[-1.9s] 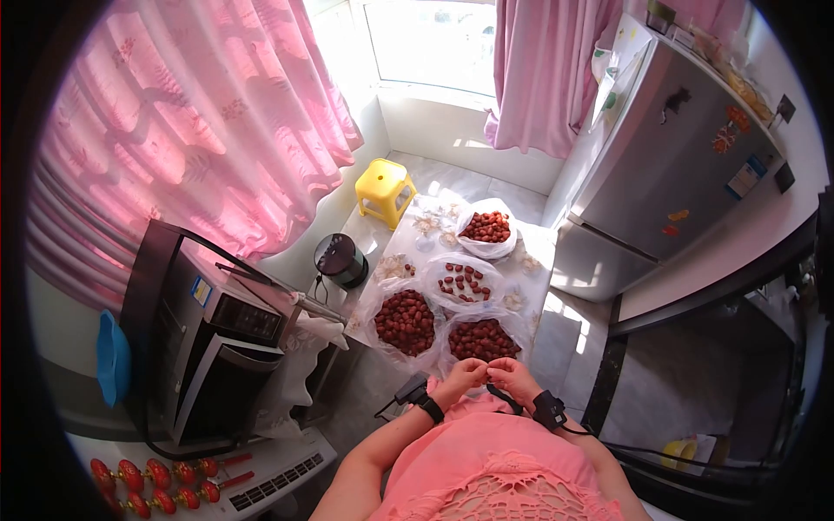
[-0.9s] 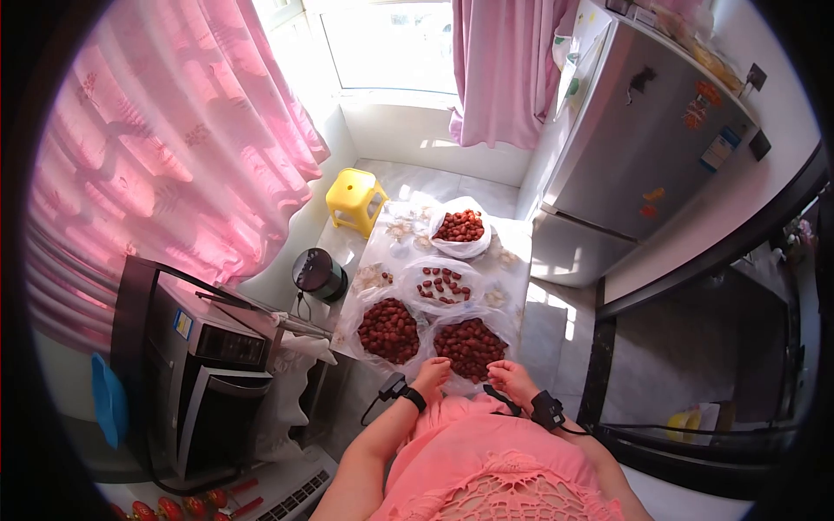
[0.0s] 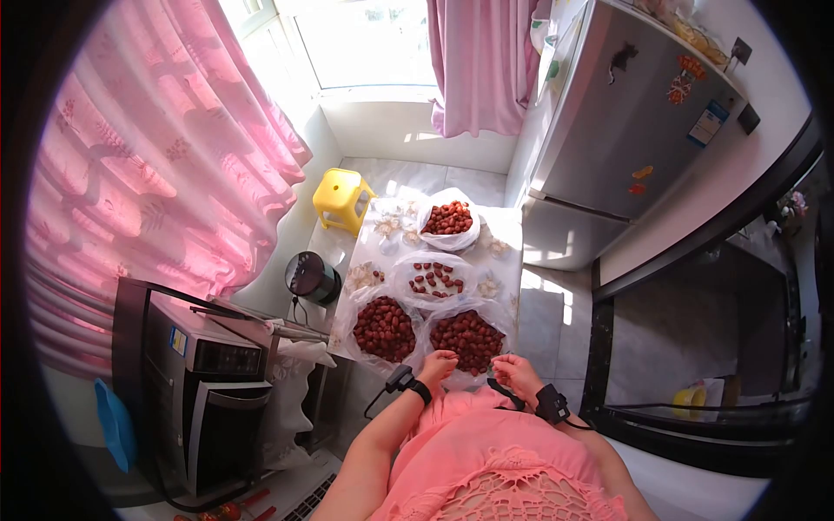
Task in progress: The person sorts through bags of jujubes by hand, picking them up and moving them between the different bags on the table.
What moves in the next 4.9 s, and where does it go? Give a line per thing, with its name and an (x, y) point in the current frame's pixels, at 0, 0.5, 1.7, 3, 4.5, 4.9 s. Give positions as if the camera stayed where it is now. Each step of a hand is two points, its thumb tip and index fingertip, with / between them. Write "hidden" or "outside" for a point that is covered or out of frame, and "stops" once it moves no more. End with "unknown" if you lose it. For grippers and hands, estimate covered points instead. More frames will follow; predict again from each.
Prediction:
dark red jujube: (456, 357) (455, 354) (427, 282) hidden hidden hidden
dark red jujube: hidden hidden hidden (442, 276) (455, 359) (457, 357)
left hand: (458, 361)/(455, 354) (457, 352)/(455, 352) (441, 297)/(430, 285) (443, 276)/(443, 278) (451, 358)/(451, 354) (456, 359)/(452, 348)
right hand: (498, 362)/(494, 361) (499, 362)/(495, 361) (486, 367)/(484, 367) (486, 373)/(486, 371) (467, 352)/(462, 358) (466, 359)/(461, 350)

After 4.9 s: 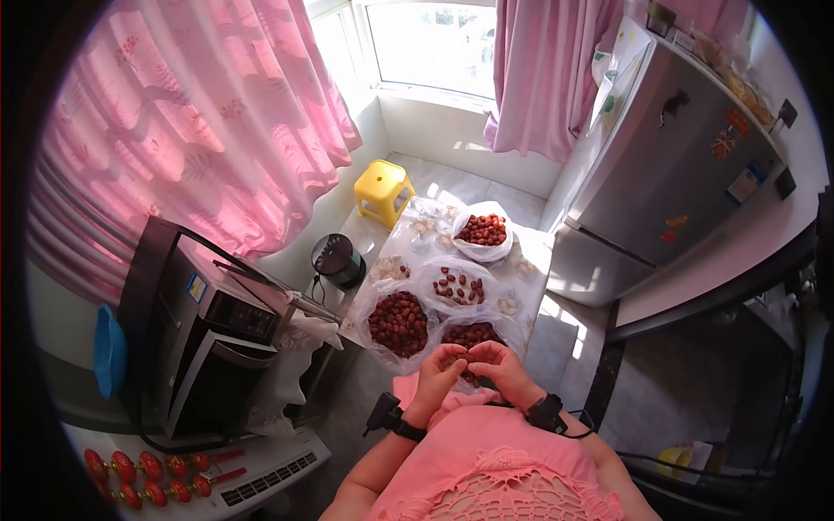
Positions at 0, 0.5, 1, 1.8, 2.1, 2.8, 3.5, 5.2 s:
dark red jujube: (467, 359) (467, 361) (417, 368) (462, 334) (470, 338) (478, 347) (433, 346) (380, 312)
left hand: (465, 362)/(464, 350) (463, 362)/(462, 356) (422, 363)/(421, 361) (441, 318)/(459, 319) (462, 332)/(473, 328) (476, 351)/(477, 343) (431, 344)/(434, 343) (381, 308)/(392, 318)
right hand: (475, 363)/(472, 354) (475, 361)/(470, 360) (481, 360)/(478, 359) (469, 359)/(469, 356) (478, 351)/(477, 348) (486, 348)/(481, 347) (483, 353)/(478, 353) (488, 357)/(485, 354)

